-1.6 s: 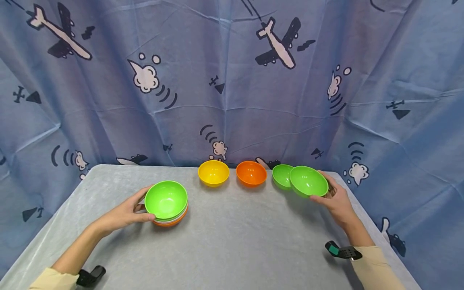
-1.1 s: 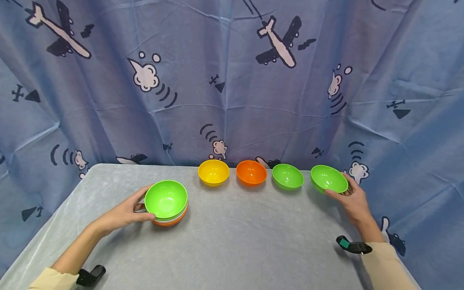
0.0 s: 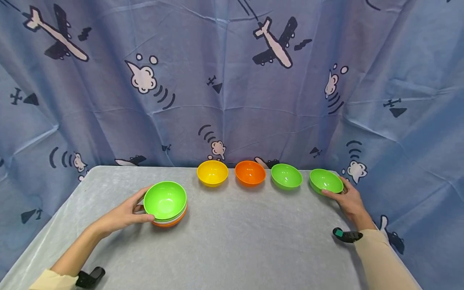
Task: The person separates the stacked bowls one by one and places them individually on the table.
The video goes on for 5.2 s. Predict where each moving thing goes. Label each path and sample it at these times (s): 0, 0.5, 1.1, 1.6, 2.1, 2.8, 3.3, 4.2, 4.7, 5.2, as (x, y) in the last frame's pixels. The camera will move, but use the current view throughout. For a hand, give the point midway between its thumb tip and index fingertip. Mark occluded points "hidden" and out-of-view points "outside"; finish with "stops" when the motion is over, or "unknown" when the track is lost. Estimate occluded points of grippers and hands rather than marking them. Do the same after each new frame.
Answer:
right hand: (338, 182) (342, 180) (337, 168) (311, 168) (289, 175) (261, 178) (240, 180) (206, 190) (191, 194) (182, 198)

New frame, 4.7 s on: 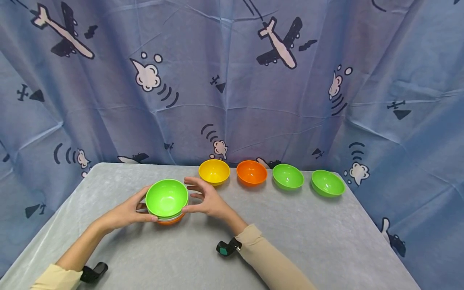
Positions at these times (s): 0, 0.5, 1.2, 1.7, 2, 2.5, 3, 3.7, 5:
green plastic bowl: (167, 198) (167, 198) (167, 198) (170, 192) (177, 187) (194, 182) (213, 184) (250, 187) (332, 209)
right hand: (193, 193) (184, 196) (181, 195) (186, 190) (192, 186) (209, 181) (226, 183) (262, 186) (344, 207)

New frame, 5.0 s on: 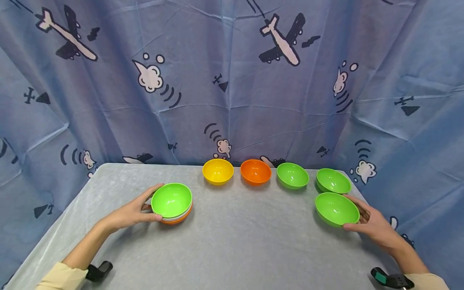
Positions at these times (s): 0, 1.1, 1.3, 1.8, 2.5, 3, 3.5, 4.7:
green plastic bowl: (337, 209) (349, 217) stops
right hand: (350, 207) (363, 209) (365, 202) (351, 188) (312, 184) (279, 184) (246, 185) (191, 197)

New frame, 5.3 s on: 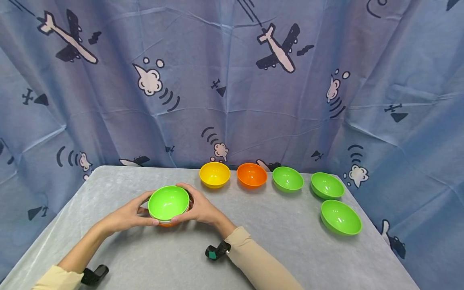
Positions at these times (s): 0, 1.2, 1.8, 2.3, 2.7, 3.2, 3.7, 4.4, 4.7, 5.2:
green plastic bowl: (169, 203) (203, 189) (231, 191) (255, 196) (276, 203) (291, 209) (297, 209) stops
right hand: (183, 201) (217, 187) (243, 189) (266, 194) (287, 202) (303, 208) (307, 209) (309, 205) (309, 199) (313, 183)

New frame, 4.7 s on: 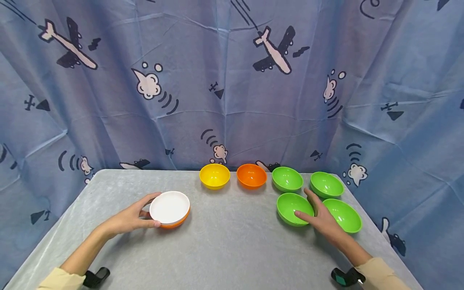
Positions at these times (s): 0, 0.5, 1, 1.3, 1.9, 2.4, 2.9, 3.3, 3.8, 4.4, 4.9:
white plastic bowl: (170, 208) (170, 208) (170, 208) (170, 208) (170, 208) (170, 208) (170, 208) (170, 208) (170, 207) (170, 204) (185, 189)
right hand: (308, 199) (311, 183) (298, 172) (281, 168) (249, 166) (222, 176) (198, 192) (189, 201) (183, 205) (183, 202) (197, 189)

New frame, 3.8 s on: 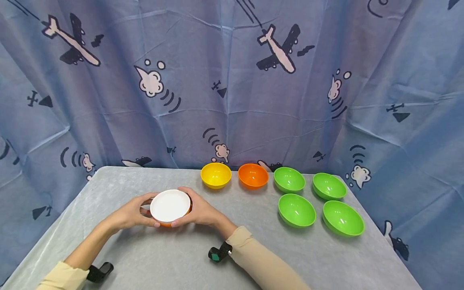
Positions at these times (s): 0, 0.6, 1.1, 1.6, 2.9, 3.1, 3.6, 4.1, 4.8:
white plastic bowl: (170, 205) (171, 202) (186, 188) (212, 190) (248, 203) (250, 205) (254, 206) stops
right hand: (184, 204) (184, 201) (198, 188) (224, 190) (258, 203) (260, 205) (264, 206) (265, 203) (267, 197)

